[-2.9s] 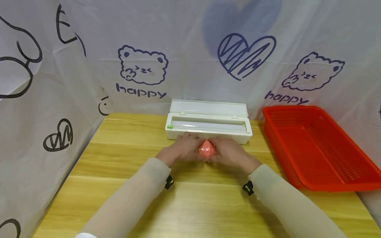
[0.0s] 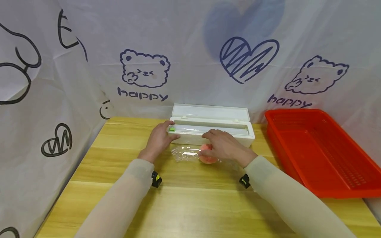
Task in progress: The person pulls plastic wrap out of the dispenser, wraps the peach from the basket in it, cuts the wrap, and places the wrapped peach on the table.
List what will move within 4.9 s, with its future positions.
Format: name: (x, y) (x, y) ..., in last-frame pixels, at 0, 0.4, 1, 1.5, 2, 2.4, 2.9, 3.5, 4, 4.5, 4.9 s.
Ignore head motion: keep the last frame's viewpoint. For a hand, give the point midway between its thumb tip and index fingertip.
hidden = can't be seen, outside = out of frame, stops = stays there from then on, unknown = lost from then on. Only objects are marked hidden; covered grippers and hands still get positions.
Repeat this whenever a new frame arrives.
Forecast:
right hand: (200, 143) (190, 134) (172, 128) (171, 129) (174, 130) (178, 131) (185, 131) (195, 131) (203, 132) (206, 133) (207, 133)

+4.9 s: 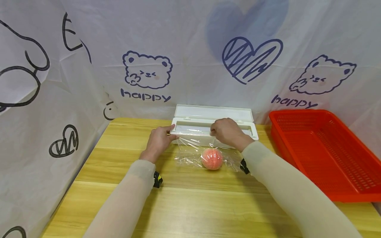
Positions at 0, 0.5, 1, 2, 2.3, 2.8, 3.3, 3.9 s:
right hand: (210, 134) (212, 134) (215, 134) (226, 134) (228, 134) (231, 134) (238, 135) (250, 136)

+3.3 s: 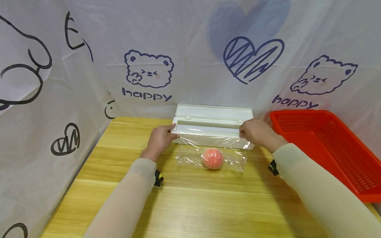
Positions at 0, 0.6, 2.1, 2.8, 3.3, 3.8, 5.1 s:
pink and cream peach: (213, 159) (213, 159) (210, 157) (209, 167) (210, 172) (209, 166) (209, 166)
clear plastic wrap sheet: (200, 154) (200, 154) (197, 157) (196, 165) (216, 175) (217, 167) (198, 165)
left hand: (177, 129) (177, 129) (172, 127) (184, 134) (208, 170) (209, 164) (182, 146)
right hand: (239, 135) (250, 136) (209, 155) (207, 165) (206, 168) (212, 153) (208, 164)

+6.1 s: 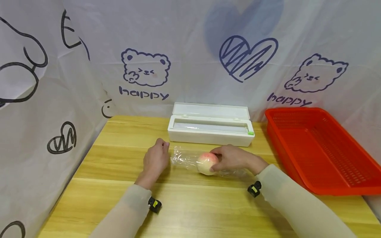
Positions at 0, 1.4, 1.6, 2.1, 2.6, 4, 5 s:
pink and cream peach: (207, 163) (209, 164) (209, 163) (210, 163) (211, 161) (209, 168) (205, 172)
clear plastic wrap sheet: (194, 160) (220, 162) (220, 161) (221, 161) (222, 160) (217, 164) (214, 170)
left hand: (170, 145) (208, 161) (207, 160) (209, 159) (209, 158) (207, 160) (204, 168)
right hand: (207, 161) (240, 149) (238, 147) (242, 153) (242, 152) (206, 165) (222, 150)

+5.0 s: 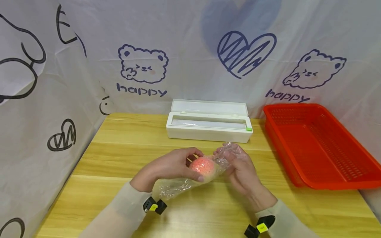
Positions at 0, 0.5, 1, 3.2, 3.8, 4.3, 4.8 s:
pink and cream peach: (204, 169) (201, 168) (202, 165) (213, 169) (209, 165) (210, 163) (215, 159)
clear plastic wrap sheet: (212, 167) (211, 164) (212, 162) (215, 168) (211, 164) (212, 161) (217, 157)
left hand: (202, 165) (201, 166) (203, 163) (212, 167) (210, 162) (210, 162) (211, 158)
right hand: (220, 147) (229, 143) (227, 145) (212, 152) (212, 150) (210, 146) (219, 138)

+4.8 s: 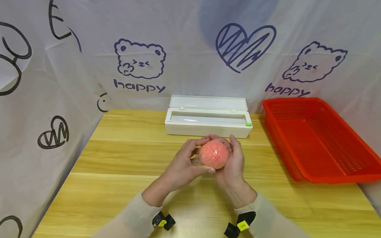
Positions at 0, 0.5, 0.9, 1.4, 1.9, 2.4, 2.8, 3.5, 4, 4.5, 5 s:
pink and cream peach: (214, 155) (204, 152) (208, 159) (206, 151) (201, 153) (198, 150) (201, 152) (199, 160) (196, 157) (199, 151) (191, 147)
clear plastic wrap sheet: (216, 153) (206, 151) (209, 158) (206, 149) (202, 150) (201, 146) (205, 146) (203, 150) (199, 149) (204, 144) (198, 140)
left hand: (210, 154) (201, 150) (206, 159) (202, 150) (198, 151) (199, 148) (201, 151) (195, 146) (190, 142) (190, 138) (194, 144)
right hand: (218, 134) (208, 133) (205, 141) (204, 138) (199, 153) (203, 149) (207, 142) (204, 149) (199, 147) (205, 147) (206, 151)

